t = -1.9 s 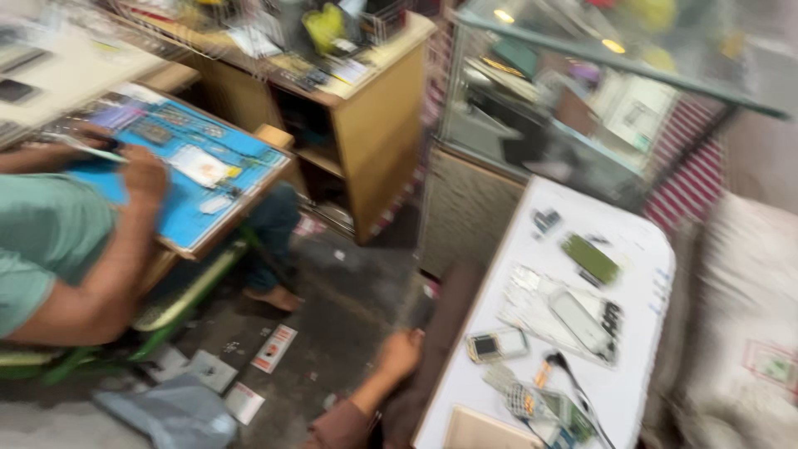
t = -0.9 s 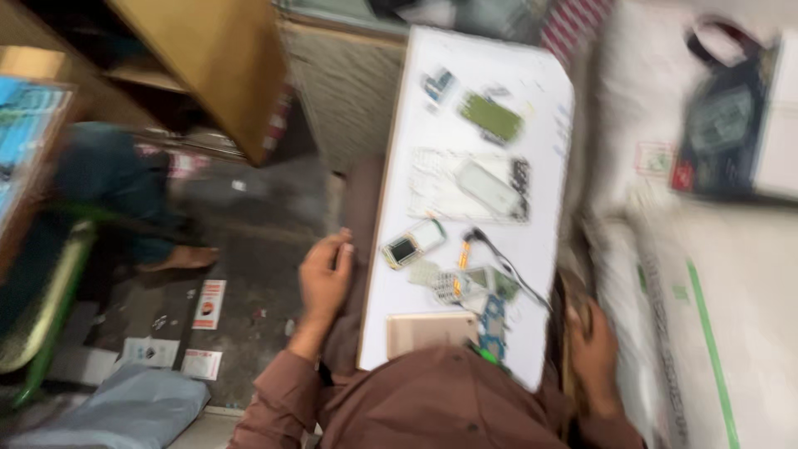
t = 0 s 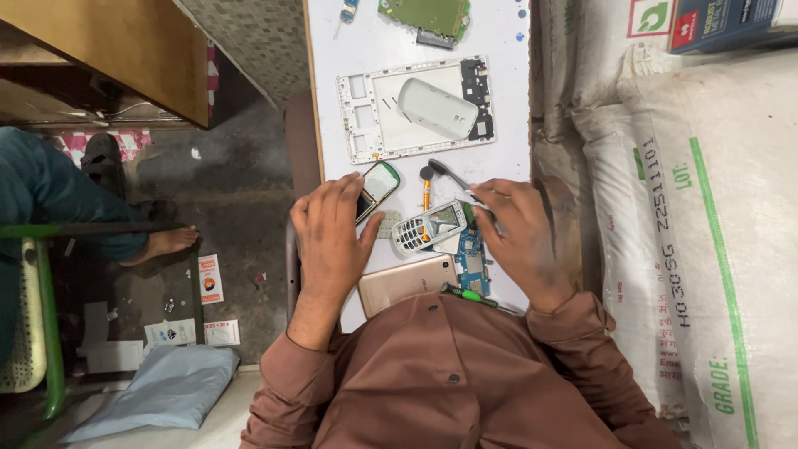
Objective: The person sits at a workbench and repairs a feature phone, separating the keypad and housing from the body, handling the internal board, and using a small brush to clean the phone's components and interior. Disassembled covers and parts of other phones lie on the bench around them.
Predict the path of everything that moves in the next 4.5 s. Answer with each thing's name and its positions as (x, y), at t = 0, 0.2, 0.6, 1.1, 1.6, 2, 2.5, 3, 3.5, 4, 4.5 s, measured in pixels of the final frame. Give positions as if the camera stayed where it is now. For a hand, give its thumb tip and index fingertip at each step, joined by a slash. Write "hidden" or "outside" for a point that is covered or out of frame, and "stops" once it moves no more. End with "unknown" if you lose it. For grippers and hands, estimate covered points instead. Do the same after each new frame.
green-edged feature phone body: (373, 190) (370, 192) (365, 189) (363, 184) (365, 176) (365, 171) (358, 164) (360, 164) (383, 134) (422, 116) (411, 111)
orange screwdriver: (426, 192) (426, 192) (426, 192) (426, 192) (428, 185) (423, 181) (418, 168) (412, 156) (496, 155) (544, 137) (515, 135)
grey toothbrush: (469, 191) (455, 177) (492, 191) stops
left hand: (380, 216)/(359, 179) (377, 212)/(356, 177) (374, 206)/(351, 170) (374, 199)/(347, 163) (375, 192)/(346, 155) (374, 185)/(347, 146) (373, 176)/(343, 129) (373, 173)/(345, 132) (393, 153)/(366, 108) (431, 137)/(412, 94) (417, 124)/(390, 88)
right hand: (476, 210)/(475, 188) (451, 216)/(446, 197) (417, 217)/(416, 197) (420, 207)/(425, 202) (413, 197)/(422, 185) (409, 184)/(421, 179) (408, 174)/(422, 165) (415, 171)/(409, 159) (501, 150)/(492, 123) (531, 131)/(514, 121) (499, 119)/(481, 112)

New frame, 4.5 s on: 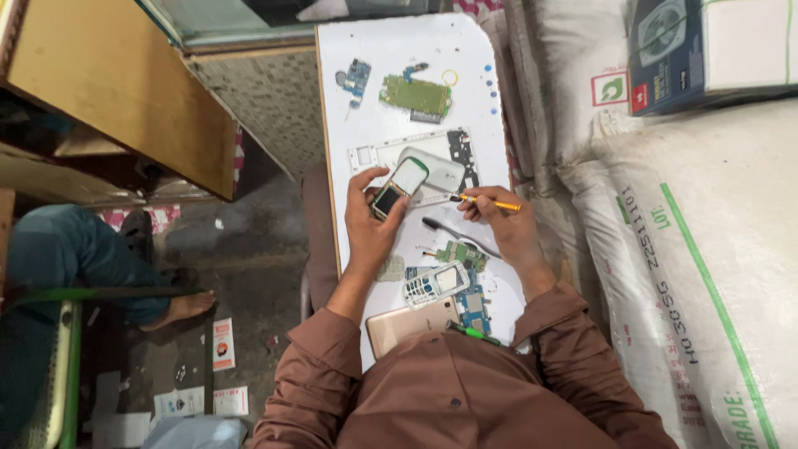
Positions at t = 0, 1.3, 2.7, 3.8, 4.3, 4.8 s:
green-edged feature phone body: (399, 187) (396, 196) (399, 201) (403, 207) (402, 186) (400, 176)
white phone front housing: (435, 284) (435, 284) (429, 295) (471, 195) (463, 206) (468, 193)
orange screwdriver: (489, 202) (421, 252) (432, 261) stops
left hand: (407, 197)/(382, 169) (389, 205)/(379, 185) (391, 200)/(380, 188) (390, 196)/(394, 189) (415, 196)/(396, 169) (412, 192)/(391, 157)
right hand: (476, 190)/(461, 184) (435, 262)/(436, 259) (460, 309)/(449, 285) (486, 192)/(490, 185) (478, 196)/(487, 167) (483, 174)/(501, 137)

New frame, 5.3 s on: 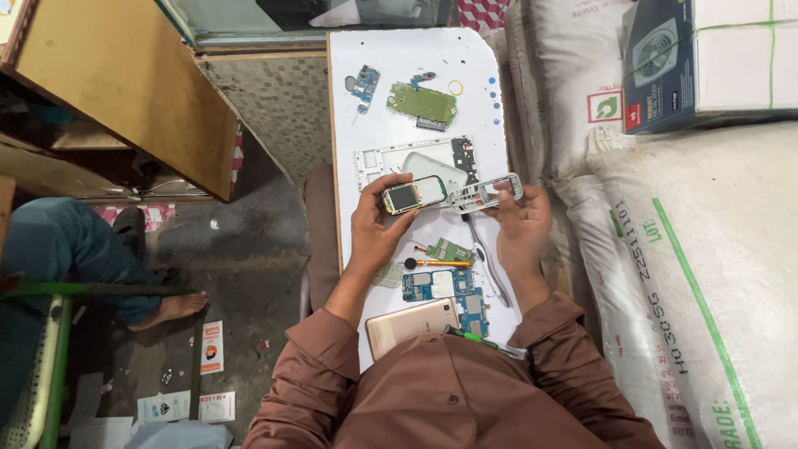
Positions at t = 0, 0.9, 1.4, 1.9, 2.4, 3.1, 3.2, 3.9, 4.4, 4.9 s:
green-edged feature phone body: (414, 195) (425, 206) (412, 198) (386, 245) (384, 238) stops
white phone front housing: (486, 193) (466, 217) (485, 199) (483, 202) (478, 206) (476, 209) (476, 209) (472, 260) (438, 287) (437, 293)
rubber keypad: (389, 274) (389, 274) (389, 274) (389, 274) (389, 274) (389, 274) (386, 282) (409, 273) (417, 259) (431, 269)
left hand: (418, 212)/(399, 176) (428, 225)/(407, 179) (416, 217)/(390, 175) (384, 265)/(371, 227) (378, 260)/(367, 236) (382, 302)/(380, 287) (379, 303)/(378, 292) (406, 284)/(399, 268) (416, 278)/(414, 265) (419, 287)/(428, 268)
right hand: (502, 187)/(508, 179) (452, 224)/(467, 200) (503, 192)/(498, 180) (500, 199)/(495, 194) (493, 200)/(488, 196) (491, 202)/(486, 198) (490, 202)/(485, 198) (475, 264)/(475, 249) (439, 309)/(431, 296) (443, 315)/(434, 305)

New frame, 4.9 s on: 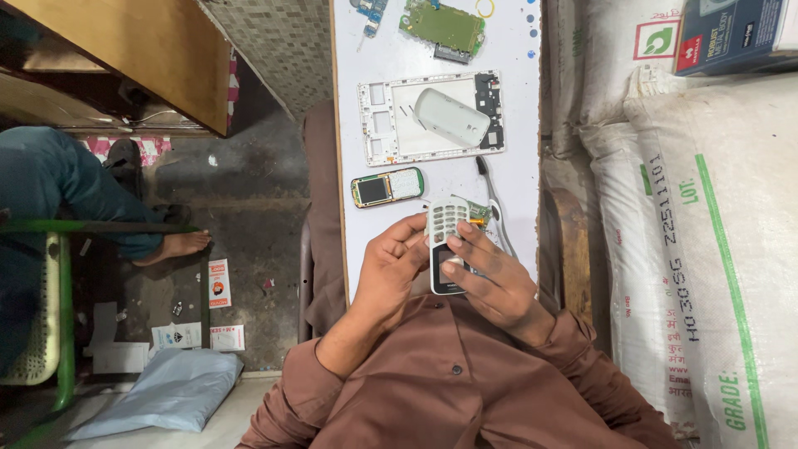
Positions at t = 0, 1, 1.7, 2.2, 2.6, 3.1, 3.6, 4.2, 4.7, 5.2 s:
white phone front housing: (449, 247) (435, 244) (447, 259) (449, 262) (442, 257) (450, 257) (444, 251) (443, 246) (440, 244) (432, 231)
rubber keypad: (445, 223) (438, 227) (454, 242) (453, 245) (449, 236) (455, 236) (451, 234) (449, 226) (452, 242) (448, 242)
left hand: (430, 239)/(440, 219) (428, 236)/(435, 224) (439, 253)/(442, 240) (441, 257)/(443, 238) (434, 247)/(433, 234) (443, 267)/(436, 244) (435, 255)/(429, 233) (434, 250)/(429, 231) (420, 251)/(423, 244) (410, 245)/(409, 227)
right hand: (454, 271)/(446, 261) (472, 243)/(477, 212) (475, 240)/(468, 224) (476, 240)/(461, 233) (469, 238)/(464, 237) (478, 233)/(466, 234) (473, 239)/(460, 232) (468, 244)/(467, 226) (482, 243)/(457, 221) (458, 250)/(460, 221)

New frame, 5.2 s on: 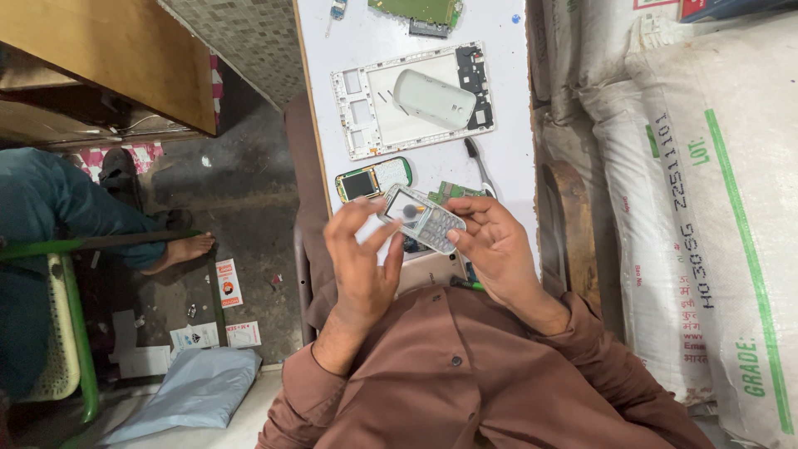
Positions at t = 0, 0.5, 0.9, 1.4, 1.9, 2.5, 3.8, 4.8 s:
white phone front housing: (424, 220) (430, 235) (431, 238) (429, 243) (432, 245) (430, 249) (430, 242) (414, 237)
rubber keypad: (439, 231) (443, 251) (441, 253) (444, 257) (447, 257) (445, 262) (446, 257) (431, 252)
left hand: (401, 237)/(396, 220) (407, 243)/(404, 213) (408, 242)/(410, 221) (398, 238)/(400, 216) (399, 238)/(400, 220) (399, 240)/(399, 229) (401, 246)/(406, 210) (386, 245)/(383, 208)
right hand: (452, 237)/(453, 206) (444, 241)/(442, 216) (445, 244)/(445, 225) (433, 256)/(423, 234) (435, 259)/(421, 240) (442, 251)/(420, 242) (439, 262)/(417, 220) (450, 246)/(421, 232)

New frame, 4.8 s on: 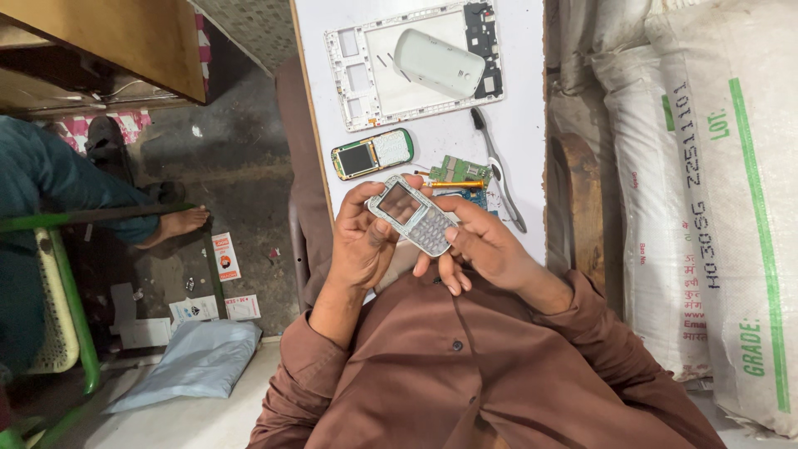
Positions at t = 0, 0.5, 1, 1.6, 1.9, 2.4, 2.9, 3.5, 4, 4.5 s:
white phone front housing: (414, 216) (426, 225) (433, 228) (434, 226) (435, 228) (433, 228) (432, 232) (434, 228) (437, 226) (423, 214)
rubber keypad: (431, 232) (443, 240) (448, 243) (447, 242) (447, 244) (447, 245) (446, 250) (449, 241) (452, 235) (437, 231)
left hand: (384, 225)/(381, 185) (404, 240)/(403, 209) (415, 244)/(418, 217) (414, 237)/(419, 204) (414, 240)/(424, 208) (413, 239)/(422, 205) (412, 245)/(422, 210) (415, 239)/(423, 204) (419, 241)/(427, 205) (397, 219)/(404, 178)
right hand: (451, 225)/(421, 210) (449, 220)/(424, 205) (452, 224)/(426, 204) (458, 224)/(425, 228) (457, 222)/(426, 232) (456, 222)/(426, 238) (452, 228)/(427, 240) (443, 243)/(428, 244) (442, 240)/(428, 239) (442, 229)/(421, 205)

